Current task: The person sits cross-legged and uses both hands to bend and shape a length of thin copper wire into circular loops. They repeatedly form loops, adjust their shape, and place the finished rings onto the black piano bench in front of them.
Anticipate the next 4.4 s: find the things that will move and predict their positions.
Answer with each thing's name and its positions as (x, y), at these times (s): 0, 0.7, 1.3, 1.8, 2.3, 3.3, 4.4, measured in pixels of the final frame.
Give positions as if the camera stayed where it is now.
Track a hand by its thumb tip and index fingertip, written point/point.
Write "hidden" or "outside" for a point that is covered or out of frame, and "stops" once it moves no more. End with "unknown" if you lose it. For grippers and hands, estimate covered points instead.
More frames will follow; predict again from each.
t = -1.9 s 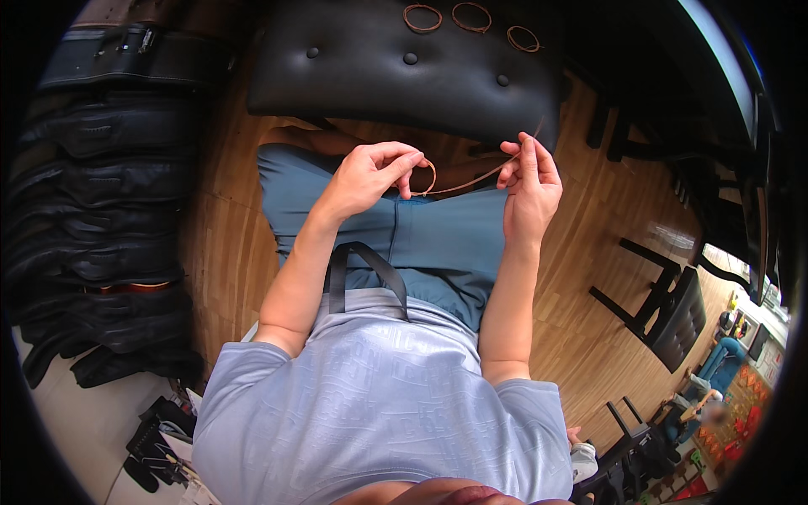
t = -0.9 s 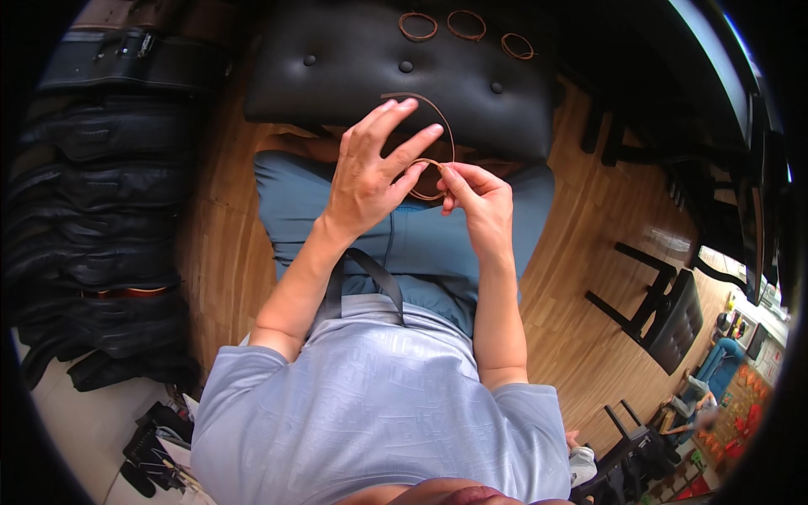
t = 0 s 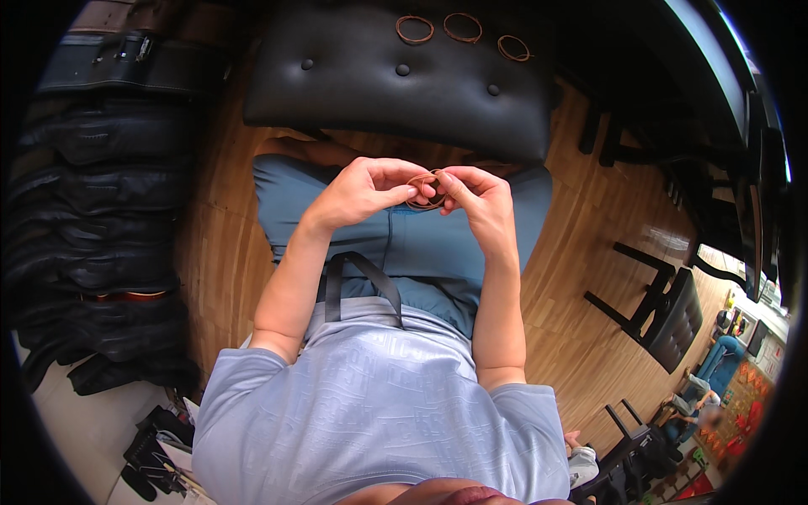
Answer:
copper wire ring: (427, 191) (440, 176) (440, 178) (432, 168) (437, 170) (439, 162) (438, 157)
left hand: (417, 187)/(431, 173) (395, 171)/(406, 154) (412, 167)/(419, 154) (421, 171)/(429, 162) (424, 175)/(430, 157) (415, 173)/(419, 167) (420, 164)/(421, 146)
right hand: (444, 174)/(437, 173) (460, 163)/(447, 163) (455, 164)/(444, 164) (452, 163)/(446, 159) (453, 163)/(447, 159) (462, 159)/(453, 154) (458, 158)/(452, 151)

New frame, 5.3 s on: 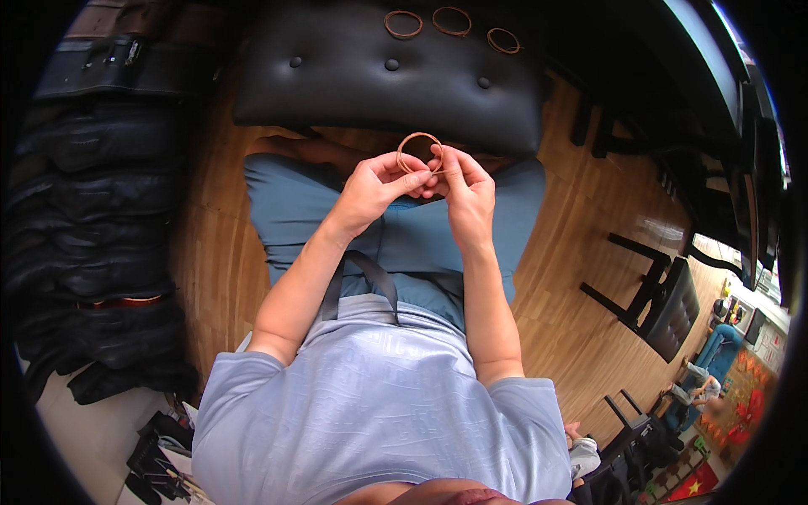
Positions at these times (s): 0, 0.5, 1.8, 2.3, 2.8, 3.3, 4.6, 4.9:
copper wire ring: (420, 154) (419, 141) (345, 26) hidden hidden hidden hidden hidden
copper wire ring: (403, 24) (403, 24) (403, 24) (403, 24) (393, 22) (384, 18) stops
copper wire ring: (452, 21) (452, 21) (452, 21) (452, 21) (449, 27) (441, 29) (432, 22) (432, 22)
copper wire ring: (504, 40) (504, 40) (504, 40) (504, 40) hidden hidden (480, 38) (477, 34)
left hand: (421, 174)/(427, 167) (403, 150)/(411, 146) (370, 47)/(310, 11) (405, 47)/outside (401, 36)/(395, 11) (395, 30)/(378, 0) (403, 31)/(383, 2) (399, 28)/(376, 2)
right hand: (445, 154)/(433, 148) (443, 156)/(433, 146) (475, 70)/(535, 47) (463, 49)/(515, 8) (434, 41)/(449, 16) (429, 41)/(457, 15) (461, 38)/(488, 16) (441, 45)/(476, 10)

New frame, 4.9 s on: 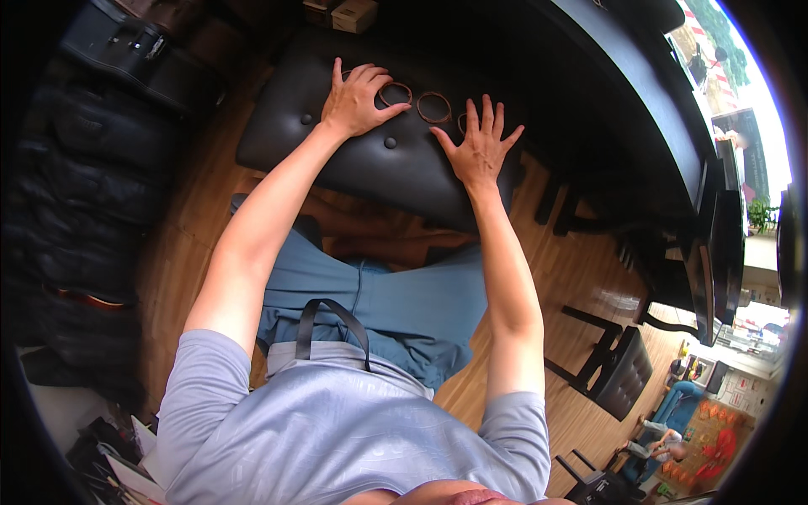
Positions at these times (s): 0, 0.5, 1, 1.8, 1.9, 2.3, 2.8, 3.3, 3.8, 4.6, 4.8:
left hand: (404, 107)/(389, 77) (399, 108)/(388, 81) (368, 103)/(354, 61) (364, 99)/(351, 63) (369, 103)/(355, 64) (419, 119)/(412, 83) (410, 110)/(407, 84) (408, 107)/(402, 83) (408, 108)/(399, 79) (405, 108)/(395, 72) (408, 116)/(396, 76)
right hand: (437, 130)/(474, 102) (429, 123)/(452, 98) (456, 131)/(503, 113) (459, 133)/(509, 110) (457, 133)/(507, 109) (444, 136)/(485, 106) (420, 112)/(445, 92) (421, 113)/(442, 96) (415, 113)/(446, 92) (410, 121)/(448, 96) (409, 127)/(444, 95)

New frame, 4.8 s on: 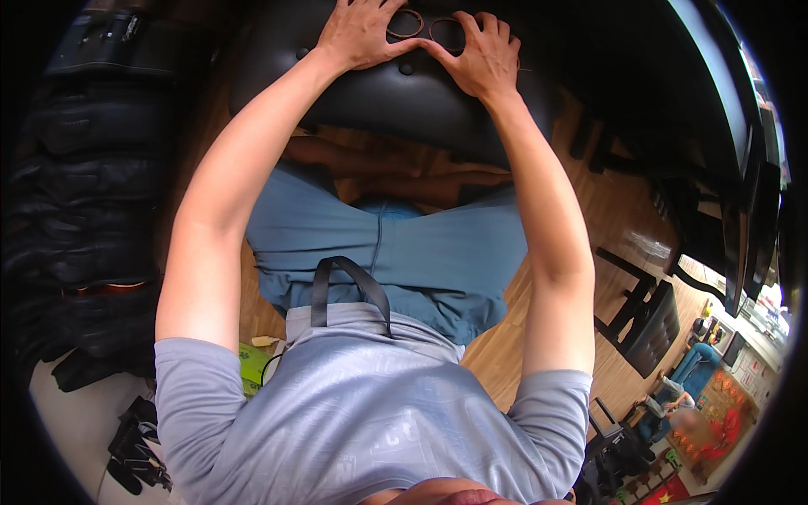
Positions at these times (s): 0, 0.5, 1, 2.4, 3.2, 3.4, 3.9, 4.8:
left hand: (420, 36)/outside (413, 62)/(405, 11) (416, 44)/(407, 3) (358, 49)/(300, 7) (368, 57)/(301, 16) unknown
right hand: (423, 49)/(463, 12) (430, 78)/(459, 29) (434, 52)/(456, 20) (497, 75)/(550, 66) (476, 81)/(550, 70) (473, 81)/(547, 68) (485, 78)/(549, 72) (496, 77)/(545, 74)

